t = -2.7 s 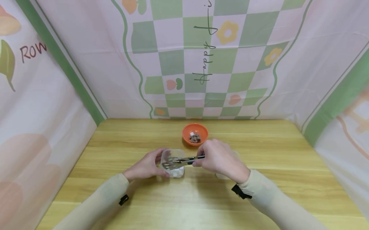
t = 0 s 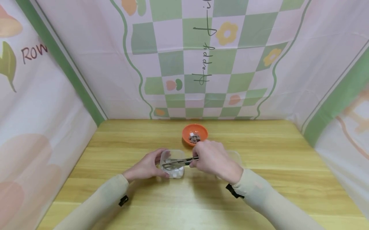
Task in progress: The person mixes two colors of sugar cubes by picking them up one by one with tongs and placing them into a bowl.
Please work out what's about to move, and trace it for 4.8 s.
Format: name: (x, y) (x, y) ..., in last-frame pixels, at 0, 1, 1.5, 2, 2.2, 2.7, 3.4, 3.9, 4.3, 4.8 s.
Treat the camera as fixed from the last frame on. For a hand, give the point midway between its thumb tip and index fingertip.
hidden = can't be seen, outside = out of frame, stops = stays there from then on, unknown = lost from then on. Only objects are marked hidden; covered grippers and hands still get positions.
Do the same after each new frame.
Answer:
metal tongs with black grips: (186, 162) (185, 161) (186, 162) (190, 158) (192, 157) (197, 150) (211, 136) (211, 134) (205, 137) (196, 150)
white sugar cube: hidden hidden hidden hidden hidden (172, 151) (188, 133) (189, 140) stops
right hand: (200, 166) (199, 165) (200, 165) (206, 162) (207, 161) (215, 155) (228, 141) (227, 139) (222, 143) (212, 155)

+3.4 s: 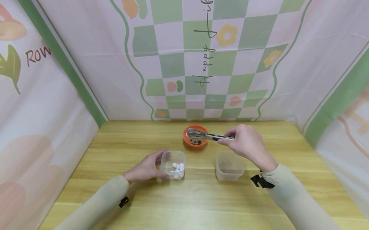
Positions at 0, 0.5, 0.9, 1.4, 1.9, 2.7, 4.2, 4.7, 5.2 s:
metal tongs with black grips: (212, 137) (212, 135) (206, 138) (197, 151) (189, 157) (186, 158) (202, 142) (208, 136) (210, 134)
white sugar cube: hidden hidden hidden hidden hidden hidden (180, 143) (190, 136) (191, 136)
right hand: (228, 142) (228, 140) (222, 144) (213, 156) (204, 162) (200, 160) (219, 147) (224, 141) (226, 140)

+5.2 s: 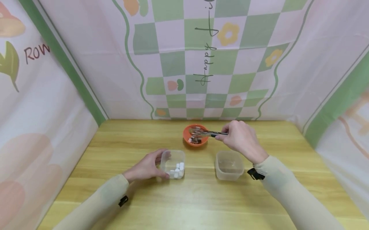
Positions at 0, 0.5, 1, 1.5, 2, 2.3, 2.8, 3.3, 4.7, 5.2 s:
metal tongs with black grips: (210, 134) (210, 133) (198, 146) (192, 153) (187, 160) (186, 161) (186, 159) (185, 161) (205, 139) (211, 135)
white sugar cube: hidden hidden hidden hidden hidden hidden hidden hidden (183, 139) (192, 134)
right hand: (226, 139) (225, 139) (215, 151) (210, 157) (204, 163) (201, 164) (202, 161) (200, 162) (222, 146) (227, 141)

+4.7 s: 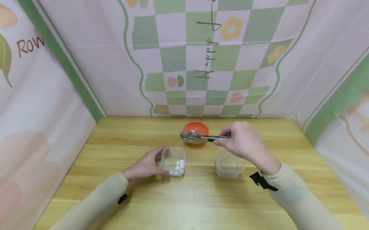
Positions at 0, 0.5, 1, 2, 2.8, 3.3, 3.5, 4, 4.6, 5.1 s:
metal tongs with black grips: (206, 137) (212, 133) (213, 133) (201, 135) (192, 152) (186, 158) (185, 159) (184, 162) (188, 158) (195, 152)
white sugar cube: (184, 137) (192, 132) (196, 140) stops
right hand: (224, 144) (229, 138) (230, 138) (219, 140) (210, 157) (204, 160) (201, 159) (201, 162) (204, 161) (211, 155)

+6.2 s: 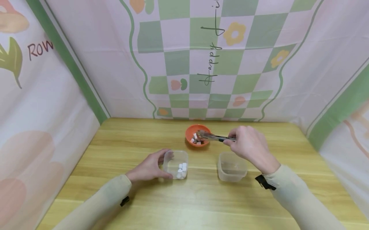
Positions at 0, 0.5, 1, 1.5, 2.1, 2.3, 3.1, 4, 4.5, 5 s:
metal tongs with black grips: (219, 138) (215, 137) (203, 148) (195, 155) (189, 159) (187, 160) (189, 159) (198, 153) (210, 144) (219, 135)
white sugar cube: hidden hidden hidden hidden hidden hidden hidden (177, 155) (188, 142) (199, 133)
right hand: (233, 142) (229, 143) (219, 153) (212, 160) (205, 159) (204, 157) (205, 158) (214, 158) (225, 149) (233, 141)

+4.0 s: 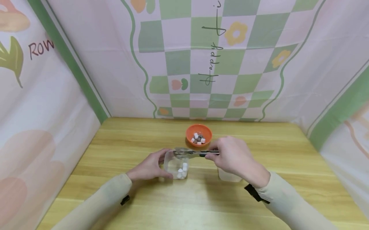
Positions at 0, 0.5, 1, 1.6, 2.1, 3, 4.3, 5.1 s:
metal tongs with black grips: (199, 153) (211, 144) (219, 135) (221, 134) (219, 133) (199, 154) (186, 160) (190, 158)
white sugar cube: (178, 155) (188, 142) (199, 133) hidden hidden (204, 136) stops
right hand: (215, 158) (225, 149) (234, 141) (236, 140) (236, 141) (215, 157) (204, 153) (209, 158)

